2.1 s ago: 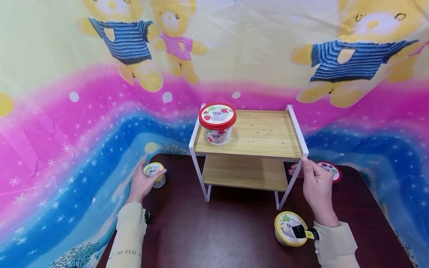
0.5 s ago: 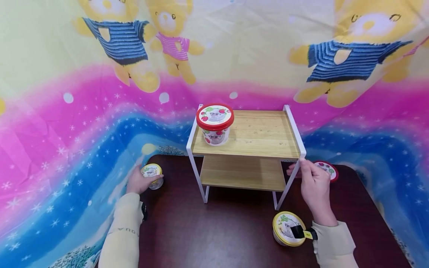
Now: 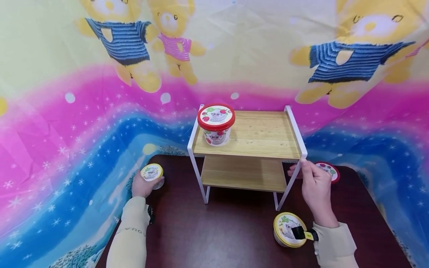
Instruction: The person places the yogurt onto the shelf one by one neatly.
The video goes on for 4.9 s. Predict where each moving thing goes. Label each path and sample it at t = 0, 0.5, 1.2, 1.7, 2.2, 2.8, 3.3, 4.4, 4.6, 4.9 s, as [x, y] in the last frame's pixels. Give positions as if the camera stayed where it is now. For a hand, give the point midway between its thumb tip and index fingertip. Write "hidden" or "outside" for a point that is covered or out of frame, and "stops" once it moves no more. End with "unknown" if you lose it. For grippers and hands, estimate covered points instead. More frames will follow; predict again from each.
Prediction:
yellow-lidded yogurt cup: [153, 175] [153, 175] [154, 176] [155, 171] [156, 170] [157, 167] [158, 165] [160, 165] stops
left hand: [152, 173] [152, 174] [153, 176] [153, 170] [155, 168] [157, 166] [157, 164] [160, 165] stops

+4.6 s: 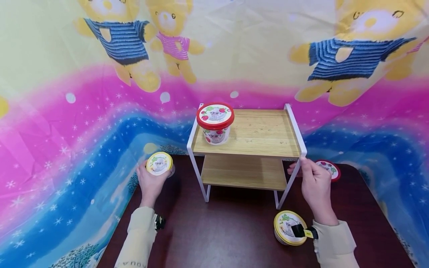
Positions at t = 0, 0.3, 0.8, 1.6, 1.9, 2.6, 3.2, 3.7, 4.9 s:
yellow-lidded yogurt cup: [160, 165] [161, 167] [162, 168] [163, 168] [164, 166] [167, 170] [177, 176] [183, 179] [205, 180]
left hand: [161, 165] [162, 167] [163, 168] [164, 168] [166, 165] [169, 169] [178, 176] [185, 180] [208, 180]

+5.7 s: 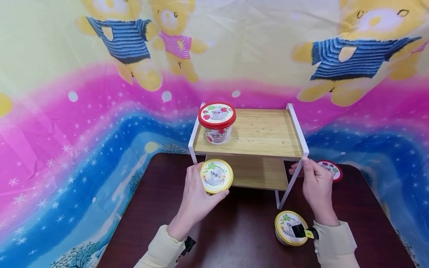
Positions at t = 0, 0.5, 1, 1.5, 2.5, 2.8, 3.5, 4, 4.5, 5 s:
yellow-lidded yogurt cup: [217, 177] [224, 175] [227, 171] [229, 169] [228, 164] [227, 164] [225, 163] stops
left hand: [218, 178] [225, 175] [229, 171] [232, 167] [228, 161] [227, 160] [225, 158] [224, 156] [226, 155] [227, 152]

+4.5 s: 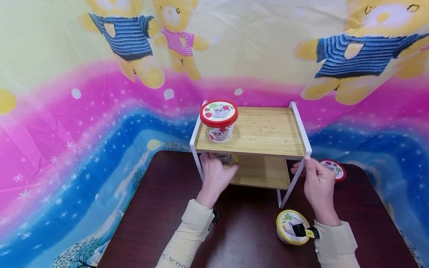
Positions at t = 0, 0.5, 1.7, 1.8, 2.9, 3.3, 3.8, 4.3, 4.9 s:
left hand: [228, 153] [229, 151] [233, 162] [233, 163] [209, 156] [194, 147] [193, 141] [198, 137] [201, 137]

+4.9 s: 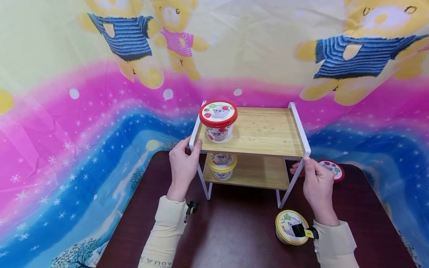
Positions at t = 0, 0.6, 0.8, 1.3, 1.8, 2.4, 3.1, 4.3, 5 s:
right hand: [303, 159] [304, 159] [303, 160] [304, 159] [306, 161] [306, 166] [308, 177] [301, 194] [297, 206]

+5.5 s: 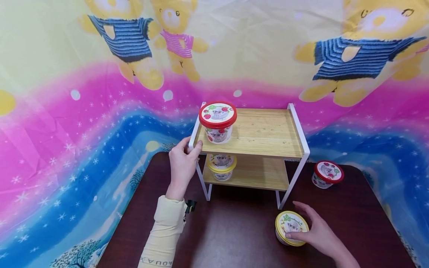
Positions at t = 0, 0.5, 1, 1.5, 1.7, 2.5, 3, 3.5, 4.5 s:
yellow-lidded yogurt cup: [292, 229] [290, 228] [290, 228] [287, 229] [287, 229] [287, 227] [286, 224] [284, 224] [281, 220]
right hand: [293, 217] [288, 224] [288, 226] [288, 228] [289, 229] [288, 226] [287, 223] [285, 220] [282, 216]

